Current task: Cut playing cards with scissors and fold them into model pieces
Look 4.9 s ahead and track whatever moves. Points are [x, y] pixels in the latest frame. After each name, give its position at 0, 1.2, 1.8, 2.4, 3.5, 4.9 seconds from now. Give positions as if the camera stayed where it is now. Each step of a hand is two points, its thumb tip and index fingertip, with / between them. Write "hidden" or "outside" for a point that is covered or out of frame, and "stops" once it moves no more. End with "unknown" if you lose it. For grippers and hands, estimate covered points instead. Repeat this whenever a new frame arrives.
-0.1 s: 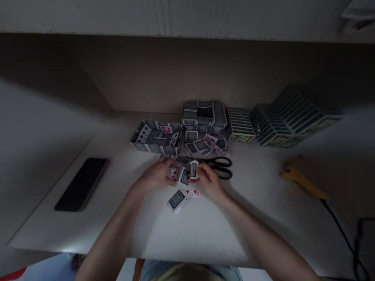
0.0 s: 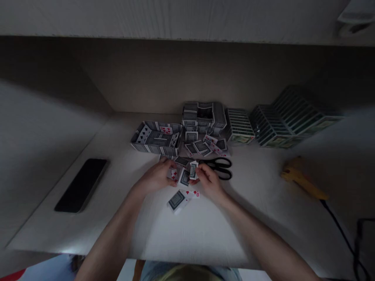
folded red-suit card piece: [194, 170] [193, 172] [197, 164] [192, 169] [191, 166] [193, 162]
ten of hearts card strip: [192, 194] [192, 194] [198, 184] [192, 176] [192, 168] [192, 163]
right hand: [196, 168]/[196, 174] [195, 169]/[194, 176] [200, 164]/[196, 167] [195, 169]/[192, 174] [197, 168]/[196, 165] [197, 168]/[196, 162]

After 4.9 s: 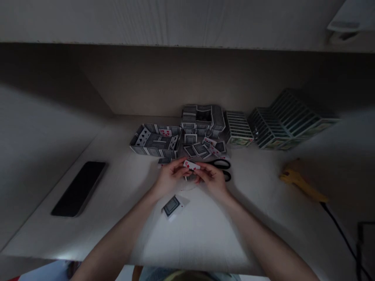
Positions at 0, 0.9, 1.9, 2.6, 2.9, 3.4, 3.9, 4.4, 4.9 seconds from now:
black-handled scissors: [212, 165] [212, 165] [212, 165] [212, 165] [212, 165] [206, 166] [206, 168] [204, 171] [208, 166]
ace of clubs playing card: hidden [190, 175] [192, 167] [197, 164] [190, 166] [176, 158] [176, 160] stops
folded red-suit card piece: [192, 165] [148, 144] [150, 142] stops
ten of hearts card strip: [191, 166] [148, 144] hidden hidden hidden hidden hidden hidden hidden
left hand: [189, 169]/[189, 160] [157, 150]/[153, 144] [186, 174]/[191, 173] [191, 173]/[186, 156] [191, 173]/[193, 175] [181, 160]/[181, 161] [177, 159]/[176, 164] [178, 160]/[177, 165] [173, 158]/[175, 163]
right hand: [196, 171]/[195, 165] [197, 170]/[197, 176] [201, 168]/[201, 177] [207, 164]/[204, 170] [198, 174]/[197, 175] [215, 170]/[210, 166] [218, 175]/[215, 168] [216, 178]/[216, 175] [210, 177]/[213, 166]

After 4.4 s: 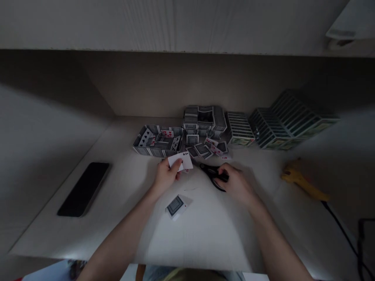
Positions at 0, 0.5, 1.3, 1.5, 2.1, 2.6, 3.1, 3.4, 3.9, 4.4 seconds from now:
black-handled scissors: [209, 170] [212, 165] [216, 166] [214, 166] [204, 171] [206, 170] [203, 163] [198, 160] [198, 166] [199, 170]
ace of clubs playing card: [180, 162] [180, 162] [181, 158] [182, 160] [194, 185] [193, 178] [194, 177] [198, 180] [194, 175] [193, 179]
left hand: [182, 160]/[180, 165] [177, 158]/[179, 163] [180, 161]/[180, 163] [181, 162]/[180, 165] [195, 188]/[197, 194] [194, 181]/[195, 185] [197, 174]/[200, 173] [200, 178]/[201, 178] [199, 175]/[197, 174] [197, 179]/[192, 180]
right hand: [219, 178]/[219, 175] [213, 177]/[216, 166] [212, 191]/[210, 167] [213, 192]/[210, 168] [211, 187]/[198, 181] [217, 192]/[199, 169] [205, 174]/[205, 174] [209, 170]/[206, 170] [207, 170]/[210, 178] [210, 174]/[211, 181]

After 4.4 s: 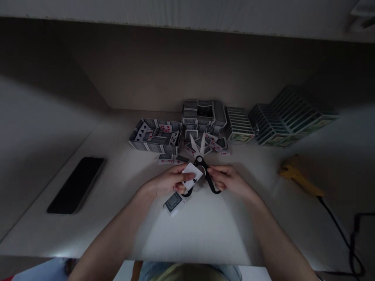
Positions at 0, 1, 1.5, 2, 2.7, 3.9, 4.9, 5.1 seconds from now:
black-handled scissors: [200, 165] [197, 156] [202, 163] [207, 163] [196, 185] [194, 178] stops
ace of clubs playing card: [192, 175] [187, 166] [195, 174] [187, 162] [159, 147] [179, 157] stops
left hand: [196, 175]/[191, 176] [189, 167]/[185, 166] [197, 173]/[196, 173] [187, 161]/[187, 162] [157, 148]/[157, 150] [175, 157]/[175, 159] [174, 159]/[175, 162] [174, 159]/[174, 163]
right hand: [209, 170]/[210, 177] [214, 169]/[200, 167] [205, 175]/[198, 173] [207, 172]/[204, 168] [196, 193]/[191, 188] [197, 182]/[190, 182] stops

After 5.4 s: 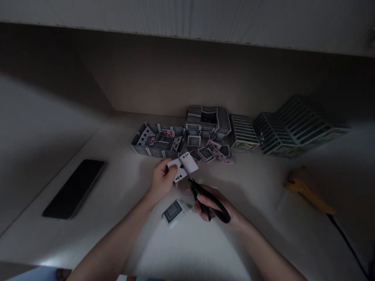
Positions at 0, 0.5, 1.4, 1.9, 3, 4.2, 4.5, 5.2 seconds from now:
black-handled scissors: [197, 189] [197, 188] [197, 189] [196, 189] [197, 189] [198, 189] [198, 189] [202, 182]
right hand: [198, 195]/[192, 194] [199, 194]/[192, 193] [198, 195]/[192, 193] [197, 197]/[191, 194] [195, 198]/[191, 198] [194, 197]/[193, 202] [195, 197]/[194, 201] [199, 192]/[197, 183]

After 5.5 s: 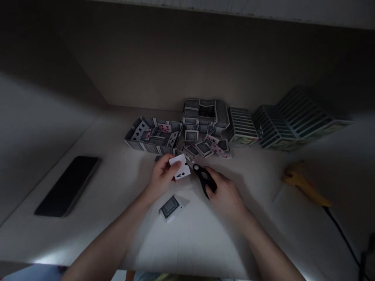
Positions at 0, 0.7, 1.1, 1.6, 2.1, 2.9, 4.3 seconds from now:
ace of clubs playing card: [180, 167] [183, 169] [191, 173] [192, 184] [196, 175] stops
left hand: [181, 163]/[177, 165] [185, 166]/[180, 165] [195, 173]/[189, 171] [191, 173]/[189, 183] [193, 172]/[193, 173] [198, 187]/[197, 168] [195, 176]/[194, 174]
right hand: [209, 185]/[204, 168] [210, 181]/[203, 169] [199, 179]/[198, 186] [198, 181]/[198, 188] [199, 179]/[199, 171] [198, 188]/[198, 169] [203, 178]/[201, 178]

